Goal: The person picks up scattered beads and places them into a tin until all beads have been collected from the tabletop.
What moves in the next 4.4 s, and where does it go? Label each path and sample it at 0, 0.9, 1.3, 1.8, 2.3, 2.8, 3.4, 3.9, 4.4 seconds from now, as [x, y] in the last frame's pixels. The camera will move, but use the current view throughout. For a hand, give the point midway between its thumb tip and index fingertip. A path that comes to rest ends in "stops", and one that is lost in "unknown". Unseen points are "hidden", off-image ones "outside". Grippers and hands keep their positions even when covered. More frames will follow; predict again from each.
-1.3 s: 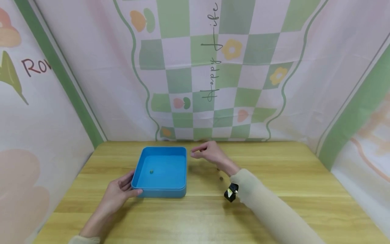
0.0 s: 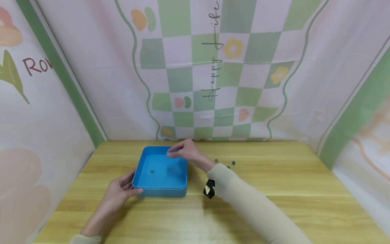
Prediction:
green glass bead: [168, 152] [161, 156] [158, 158] [158, 159] [158, 160] [158, 160] [151, 179] stops
right hand: [176, 154] [169, 157] [166, 159] [167, 159] [167, 160] [167, 160] [173, 152] [196, 148] [213, 148]

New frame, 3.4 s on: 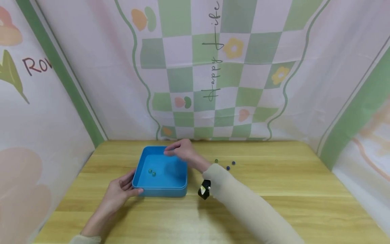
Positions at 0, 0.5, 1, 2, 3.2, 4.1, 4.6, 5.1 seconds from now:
right hand: [173, 152] [196, 149] [213, 148] [237, 155] [241, 162] [241, 163] [240, 162] [239, 161]

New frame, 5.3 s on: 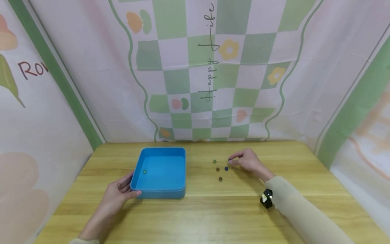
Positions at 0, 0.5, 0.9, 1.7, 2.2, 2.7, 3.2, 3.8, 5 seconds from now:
blue glass bead: [229, 161] [225, 159] [219, 157] [206, 153] [196, 151] [188, 151] [179, 150] [169, 150] [157, 156]
right hand: [237, 161] [232, 158] [227, 156] [214, 153] [204, 151] [195, 152] [187, 152] [177, 151] [165, 156]

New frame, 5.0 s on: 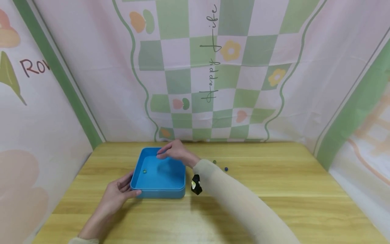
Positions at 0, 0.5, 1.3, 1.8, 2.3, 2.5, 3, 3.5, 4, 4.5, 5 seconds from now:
blue glass bead: [157, 155] [158, 154] [156, 158] [155, 160] [155, 162] [154, 162] [155, 161] [153, 180] stops
right hand: [166, 156] [166, 157] [165, 161] [164, 162] [164, 164] [164, 164] [164, 163] [164, 158] [176, 149] [200, 150] [214, 154]

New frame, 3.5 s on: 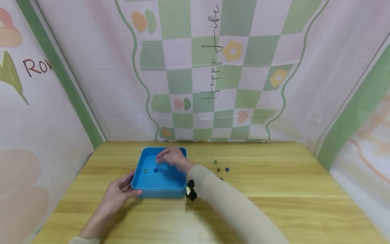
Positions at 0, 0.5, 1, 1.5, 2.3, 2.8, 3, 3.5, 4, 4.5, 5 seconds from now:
right hand: [165, 158] [177, 149] [201, 150] [215, 155] [233, 164] [235, 166] stops

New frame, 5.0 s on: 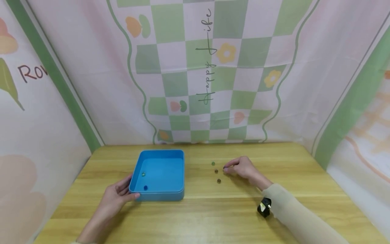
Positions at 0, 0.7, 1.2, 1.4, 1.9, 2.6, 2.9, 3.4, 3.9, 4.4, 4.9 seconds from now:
blue glass bead: [224, 168] [221, 167] [218, 166] [216, 166] [210, 163] [197, 161] [193, 161] [186, 159] [178, 158] [171, 158] [164, 159]
right hand: [232, 169] [229, 168] [226, 166] [225, 166] [218, 163] [206, 161] [201, 161] [194, 159] [186, 159] [179, 159] [173, 159]

